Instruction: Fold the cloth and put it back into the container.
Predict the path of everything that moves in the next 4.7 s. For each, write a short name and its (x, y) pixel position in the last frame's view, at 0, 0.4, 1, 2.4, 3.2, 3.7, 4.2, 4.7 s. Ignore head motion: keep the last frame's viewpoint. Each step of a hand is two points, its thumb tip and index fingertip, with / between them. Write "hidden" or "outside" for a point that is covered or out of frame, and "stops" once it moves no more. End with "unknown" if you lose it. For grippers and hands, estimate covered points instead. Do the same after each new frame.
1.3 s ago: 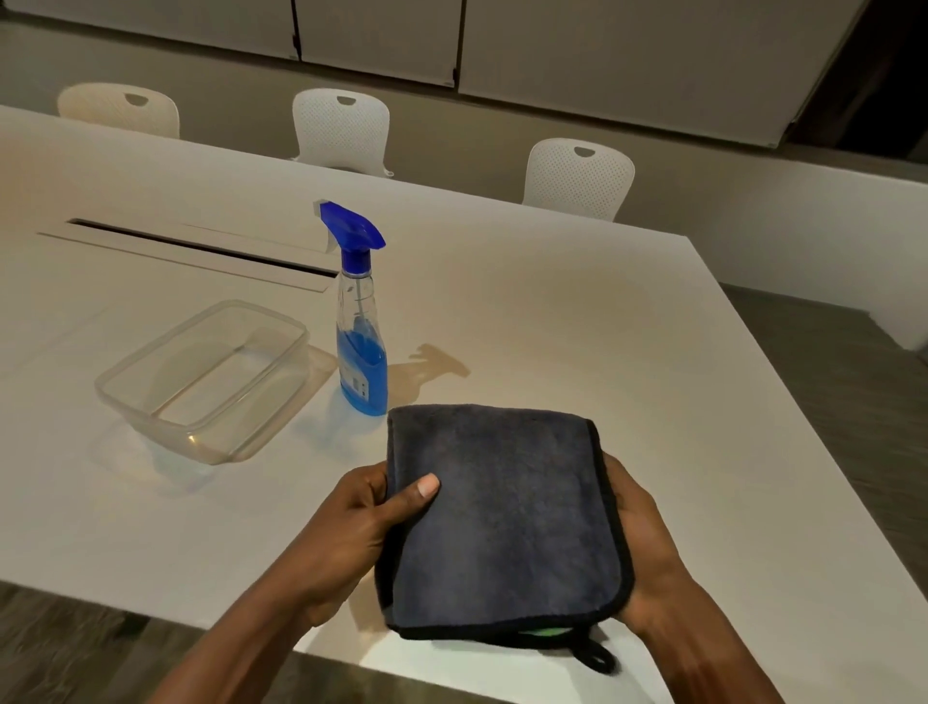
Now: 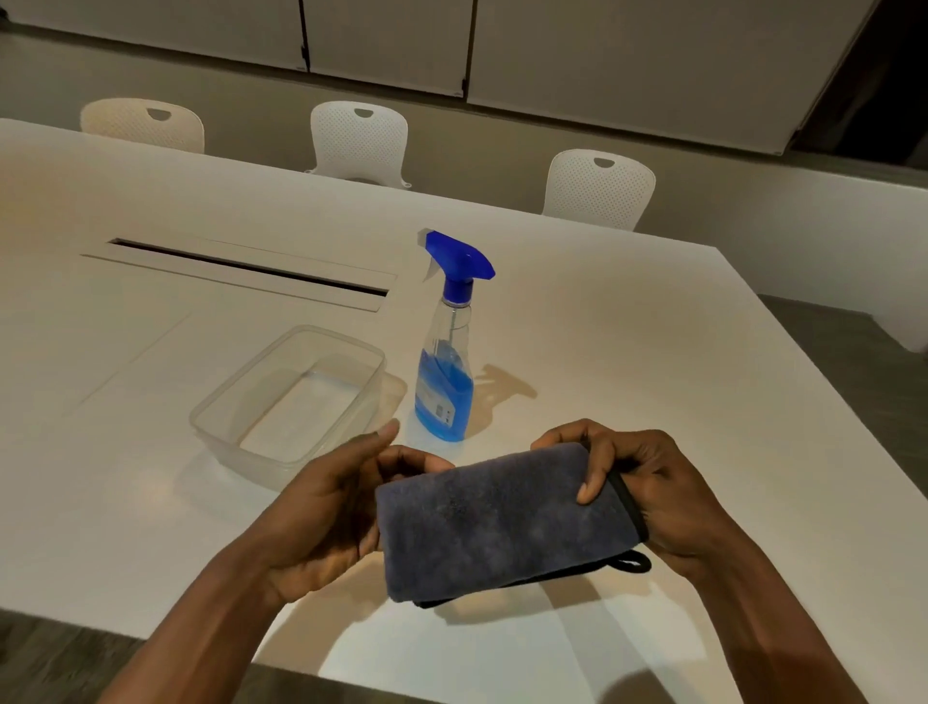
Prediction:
gray and green cloth: (505, 523) (437, 515) (443, 481) (275, 358) (280, 422) (286, 420) (297, 418) (303, 422)
left hand: (408, 437)/(449, 475) (406, 508)/(397, 499) (440, 497)/(429, 520) (200, 399)/(170, 418) (219, 418)/(218, 457) (224, 416)/(230, 453) (241, 413)/(242, 454) (241, 412)/(244, 453)
right hand: (587, 482)/(578, 491) (524, 445)/(495, 453) (500, 462)/(479, 420) (292, 350)/(306, 325) (316, 424)/(282, 379) (315, 432)/(299, 392) (302, 407)/(304, 410) (307, 427)/(309, 398)

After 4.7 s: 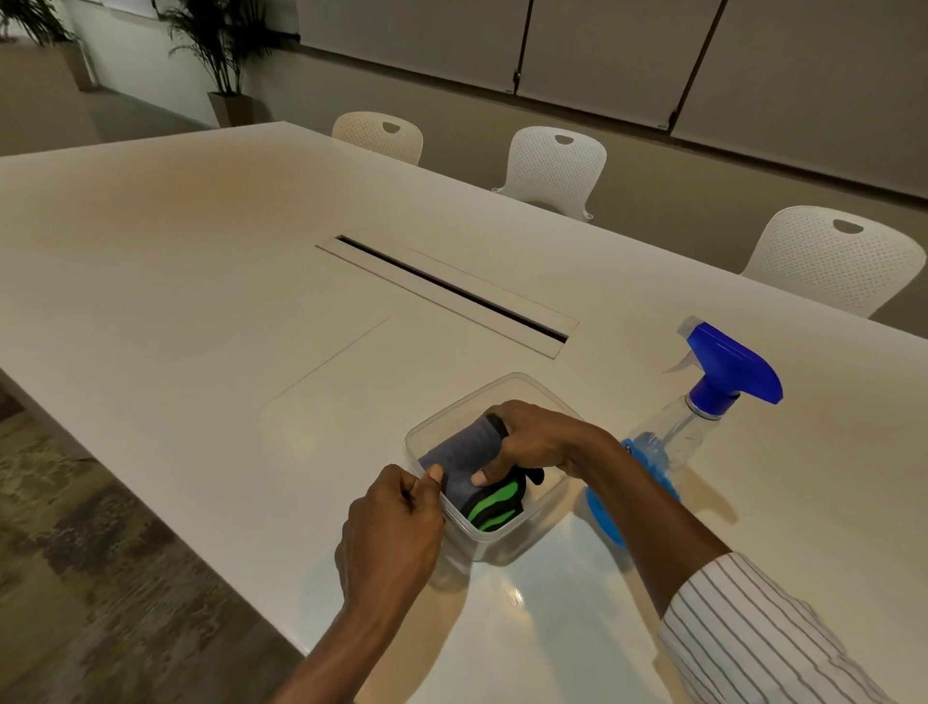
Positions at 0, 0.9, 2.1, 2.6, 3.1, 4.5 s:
blue spray bottle: (676, 434) (676, 434) (676, 434) (718, 407) (574, 334) (540, 372)
left hand: (433, 456)/(423, 496) (432, 456)/(428, 502) (436, 469)/(446, 517) (440, 480)/(451, 532) (439, 480)/(451, 530) (446, 483)/(449, 537)
right hand: (480, 483)/(482, 446) (469, 472)/(467, 422) (648, 478)/(711, 466) (659, 440)/(699, 424) (540, 375)/(578, 347) (515, 412)/(552, 380)

